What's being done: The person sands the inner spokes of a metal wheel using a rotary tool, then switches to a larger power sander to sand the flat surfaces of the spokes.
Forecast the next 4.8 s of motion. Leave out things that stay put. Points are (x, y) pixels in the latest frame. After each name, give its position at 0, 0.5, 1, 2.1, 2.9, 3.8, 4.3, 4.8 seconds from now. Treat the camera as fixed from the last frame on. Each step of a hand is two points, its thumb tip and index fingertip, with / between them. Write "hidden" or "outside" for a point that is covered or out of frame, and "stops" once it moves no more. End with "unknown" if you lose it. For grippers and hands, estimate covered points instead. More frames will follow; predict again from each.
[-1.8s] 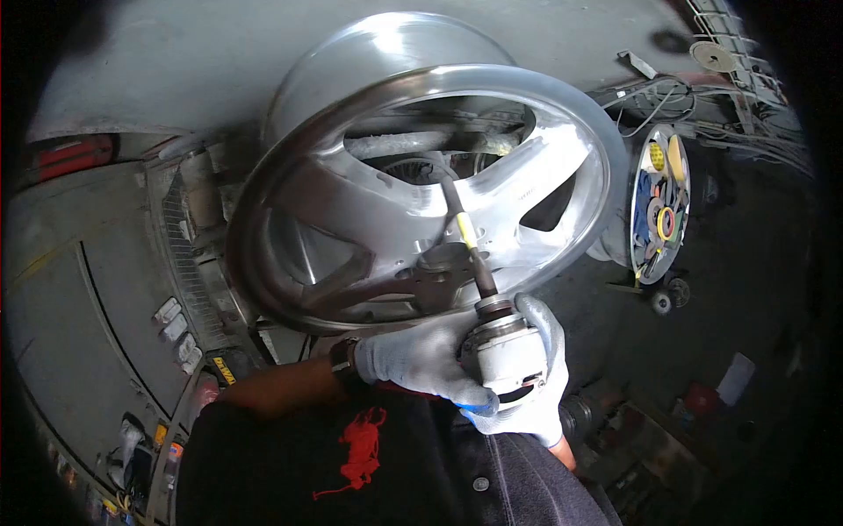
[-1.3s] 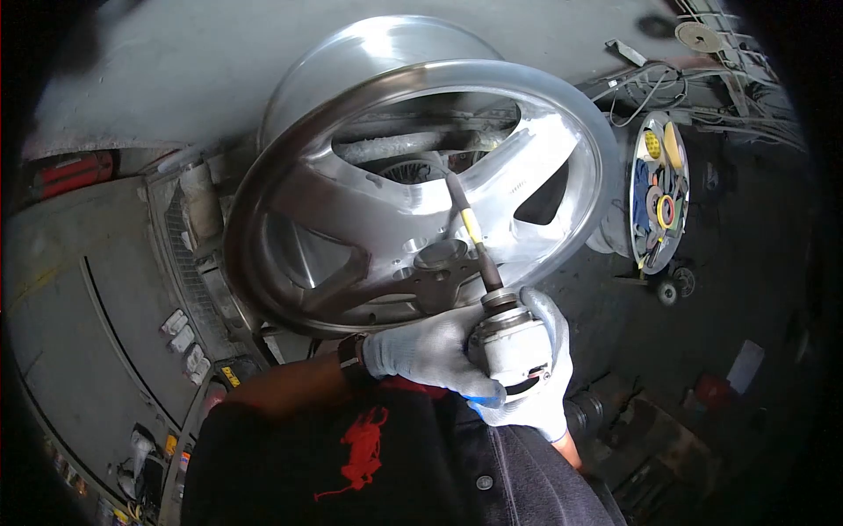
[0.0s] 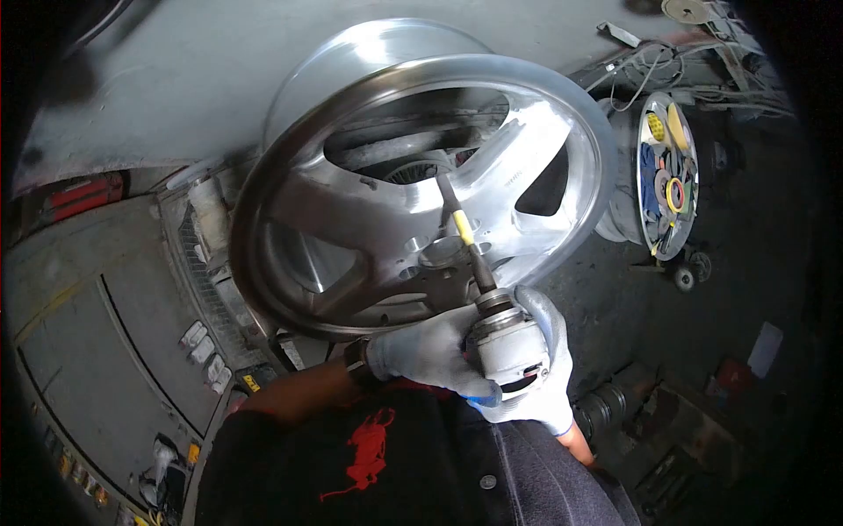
left hand: (493, 394)/(523, 331) (486, 396)/(522, 332) (489, 396)/(526, 325) (487, 392)/(522, 321) (489, 386)/(519, 311) (480, 388)/(514, 325) (486, 390)/(519, 327) (493, 392)/(526, 330)
right hand: (471, 391)/(524, 293) (471, 389)/(522, 295) (468, 375)/(527, 287) (462, 376)/(523, 277) (464, 380)/(516, 281) (459, 375)/(512, 288) (464, 378)/(517, 293) (470, 375)/(529, 297)

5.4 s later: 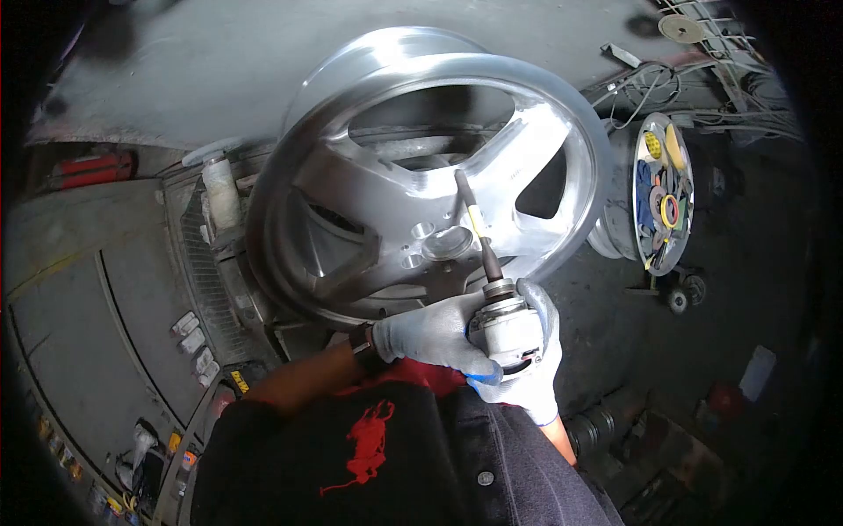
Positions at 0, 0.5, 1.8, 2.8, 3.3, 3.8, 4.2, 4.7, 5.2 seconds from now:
green and silver angle grinder with long sanding bit: (511, 333) (487, 341) (507, 338) (507, 335) (490, 337) (499, 330) (520, 324) (505, 325) (499, 326)
left hand: (490, 374)/(524, 315) (471, 385)/(503, 317) (491, 379)/(521, 320) (489, 375)/(522, 314) (474, 381)/(504, 314) (481, 378)/(514, 318) (504, 367)/(531, 307) (495, 368)/(515, 305) (486, 372)/(511, 309)
right hand: (468, 357)/(529, 285) (451, 373)/(498, 290) (466, 365)/(523, 294) (461, 363)/(518, 287) (451, 364)/(501, 286) (457, 365)/(512, 280) (475, 353)/(532, 273) (463, 358)/(512, 272) (458, 359)/(509, 271)

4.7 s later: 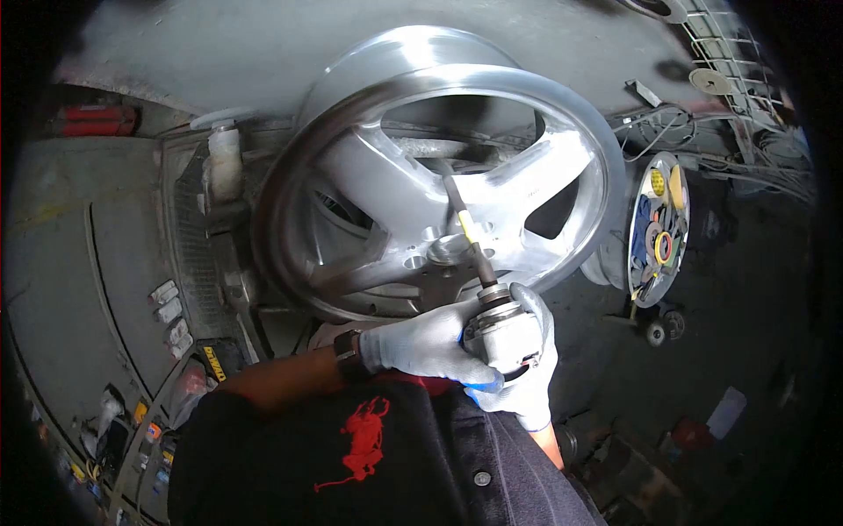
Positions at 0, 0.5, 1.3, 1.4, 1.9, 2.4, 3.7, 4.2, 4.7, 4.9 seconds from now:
green and silver angle grinder with long sanding bit: (508, 338) (502, 338) (510, 331) (503, 330) (496, 328) (525, 325) (505, 327) (546, 323) (551, 321) (539, 323)
left hand: (495, 378)/(519, 319) (487, 382)/(514, 323) (491, 375)/(521, 314) (488, 376)/(518, 314) (478, 376)/(512, 309) (509, 366)/(532, 312) (492, 373)/(516, 304) (526, 361)/(549, 300) (529, 366)/(556, 299) (517, 366)/(541, 300)
right hand: (463, 365)/(522, 288) (458, 366)/(520, 286) (461, 361)/(530, 283) (456, 360)/(522, 283) (444, 365)/(510, 279) (473, 354)/(540, 279) (457, 359)/(514, 279) (501, 351)/(554, 279) (506, 358)/(562, 279) (493, 355)/(547, 282)

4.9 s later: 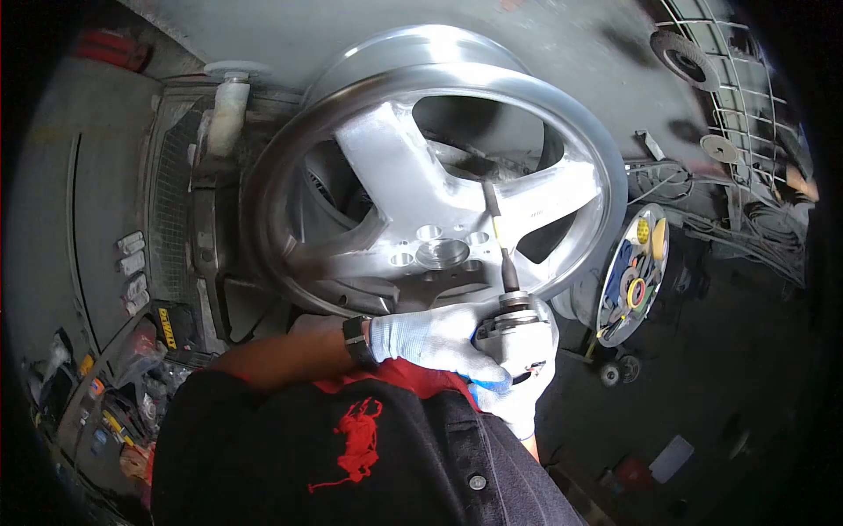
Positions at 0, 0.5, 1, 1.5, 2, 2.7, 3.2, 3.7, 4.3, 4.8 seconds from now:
green and silver angle grinder with long sanding bit: (523, 341) (524, 339) (578, 326) (524, 333) (563, 337) (548, 340) (544, 337) (527, 340) stops
left hand: (497, 380)/(527, 318) (499, 382)/(530, 320) (543, 363)/(567, 311) (505, 376)/(528, 324) (539, 376)/(567, 318) (527, 378)/(552, 320) (529, 374)/(553, 313) (502, 381)/(534, 320) stops
right hand: (472, 366)/(535, 302) (471, 372)/(535, 300) (543, 337)/(585, 295) (469, 369)/(533, 292) (534, 346)/(557, 309) (506, 372)/(544, 307) (543, 355)/(553, 301) (476, 366)/(540, 300) (482, 363)/(537, 305) (484, 370)/(542, 306)

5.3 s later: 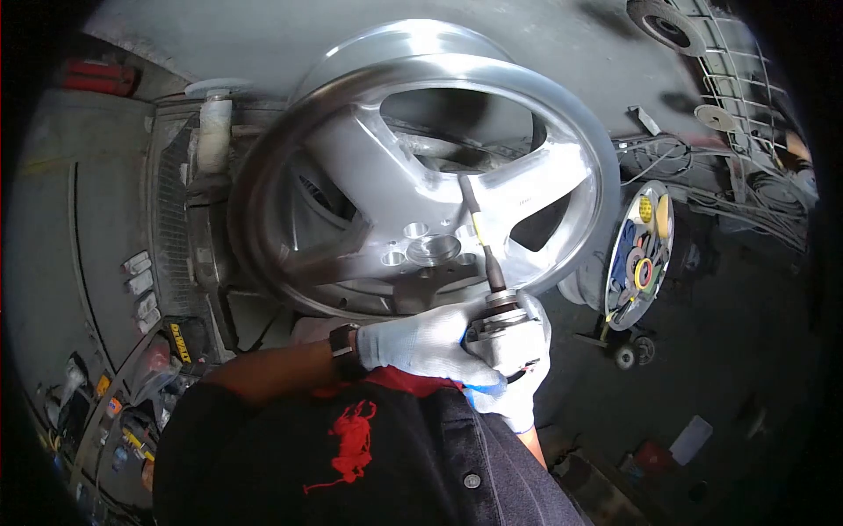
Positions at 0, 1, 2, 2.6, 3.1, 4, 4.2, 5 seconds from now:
green and silver angle grinder with long sanding bit: (512, 341) (508, 345) (584, 341) (592, 336) (540, 349) (537, 342) (505, 343) (461, 329)
left hand: (493, 383)/(523, 316) (492, 393)/(522, 326) (585, 352)/(556, 326) (598, 325)/(589, 305) (533, 345)/(530, 322) (534, 345)/(512, 313) (511, 351)/(491, 317) (472, 346)/(445, 305)
right hand: (497, 339)/(522, 297) (499, 333)/(521, 293) (606, 371)/(594, 318) (620, 377)/(614, 300) (555, 393)/(541, 324) (552, 377)/(539, 312) (517, 372)/(499, 321) (470, 350)/(457, 312)

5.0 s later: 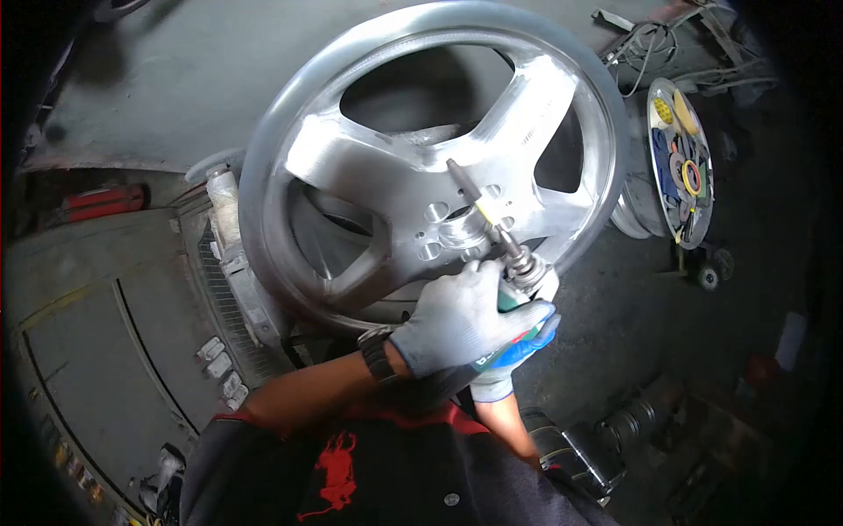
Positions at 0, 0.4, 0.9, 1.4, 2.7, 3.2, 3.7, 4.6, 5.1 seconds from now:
green and silver angle grinder with long sanding bit: (523, 300) (533, 287) (514, 290) (492, 295) (531, 310) (559, 307) (529, 315) (549, 322) (530, 325)
left hand: (535, 312)/(495, 280) (544, 302)/(503, 271) (527, 305)/(486, 271) (506, 306)/(464, 277) (525, 318)/(500, 293) (552, 311)/(530, 287) (519, 327)/(504, 298) (541, 322)/(531, 297) (509, 332)/(521, 298)
right hand: (543, 321)/(515, 285) (549, 303)/(523, 276) (541, 294)/(509, 261) (514, 292)/(504, 264) (571, 326)/(531, 278) (595, 326)/(552, 271) (573, 337)/(524, 287) (587, 342)/(541, 287) (561, 360)/(531, 301)

